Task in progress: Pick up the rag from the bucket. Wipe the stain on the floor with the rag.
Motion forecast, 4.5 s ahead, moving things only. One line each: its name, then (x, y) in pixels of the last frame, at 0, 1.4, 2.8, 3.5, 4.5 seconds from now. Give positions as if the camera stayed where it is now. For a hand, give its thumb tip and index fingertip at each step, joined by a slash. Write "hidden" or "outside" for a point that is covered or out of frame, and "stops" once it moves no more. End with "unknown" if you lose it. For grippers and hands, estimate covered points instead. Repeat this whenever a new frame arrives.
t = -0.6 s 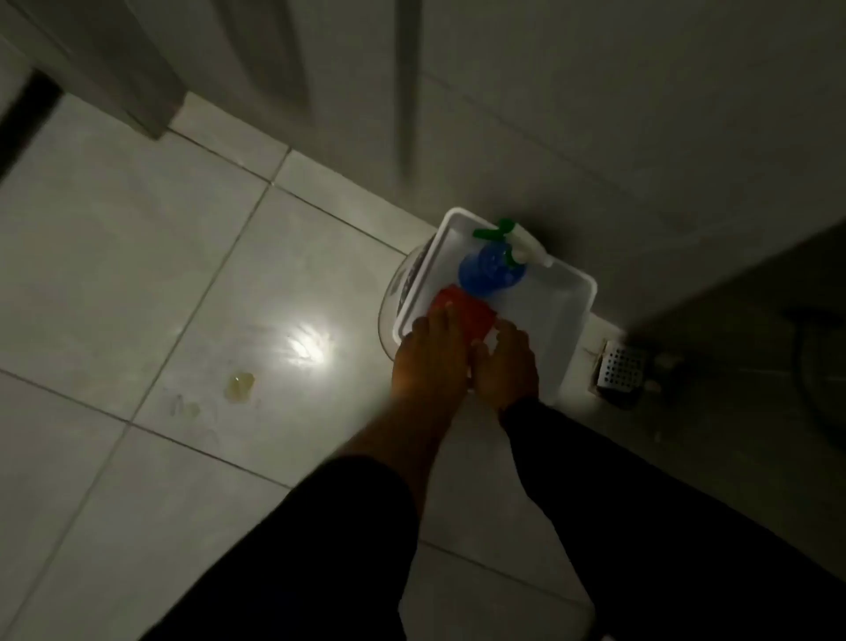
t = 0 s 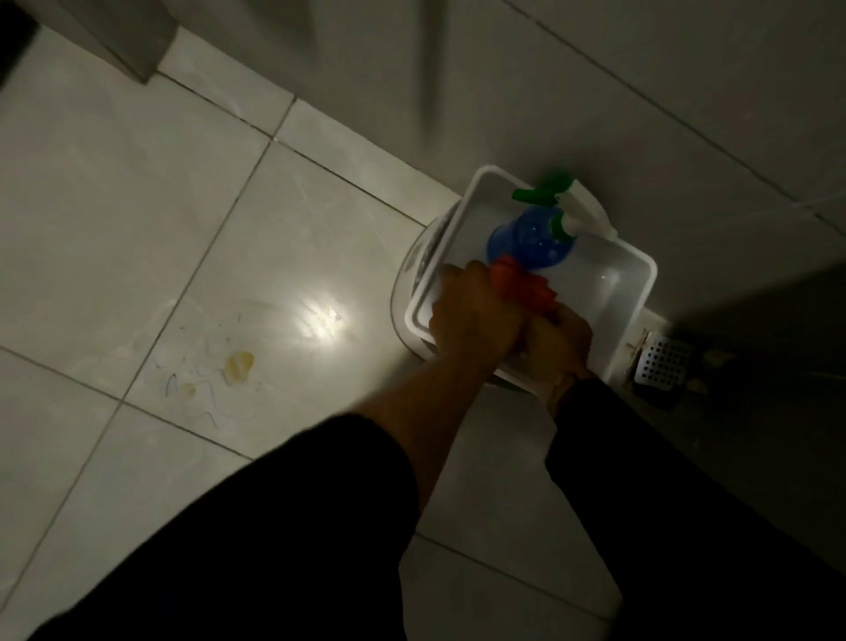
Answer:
red rag: (521, 291) (130, 350) (242, 377) (267, 363) (216, 430)
left hand: (515, 278)/(495, 283) (151, 449)/(111, 434) stops
right hand: (509, 309)/(513, 300) (145, 375)/(116, 336) (244, 400)/(244, 356) (260, 371)/(256, 330) (225, 446)/(198, 417)

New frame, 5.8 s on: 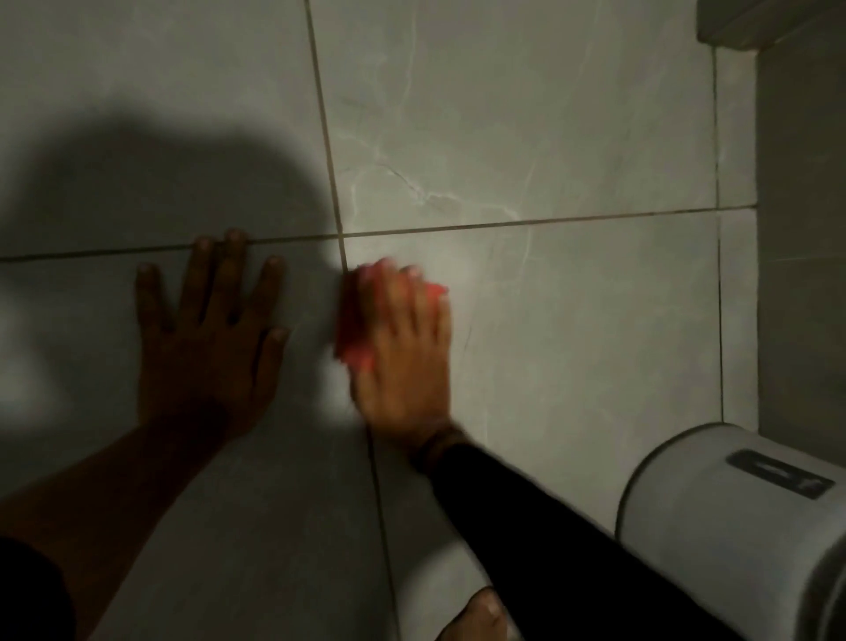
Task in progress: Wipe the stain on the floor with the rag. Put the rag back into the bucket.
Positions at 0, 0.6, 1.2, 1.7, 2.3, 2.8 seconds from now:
red rag: (385, 313) (444, 388) (480, 445) outside outside outside
left hand: (270, 329)/(258, 256) (274, 327)/(260, 257) (274, 329)/(264, 257) (691, 602)/outside outside outside
right hand: (358, 348)/(381, 265) (422, 417)/(430, 351) (449, 455)/(499, 424) outside outside outside

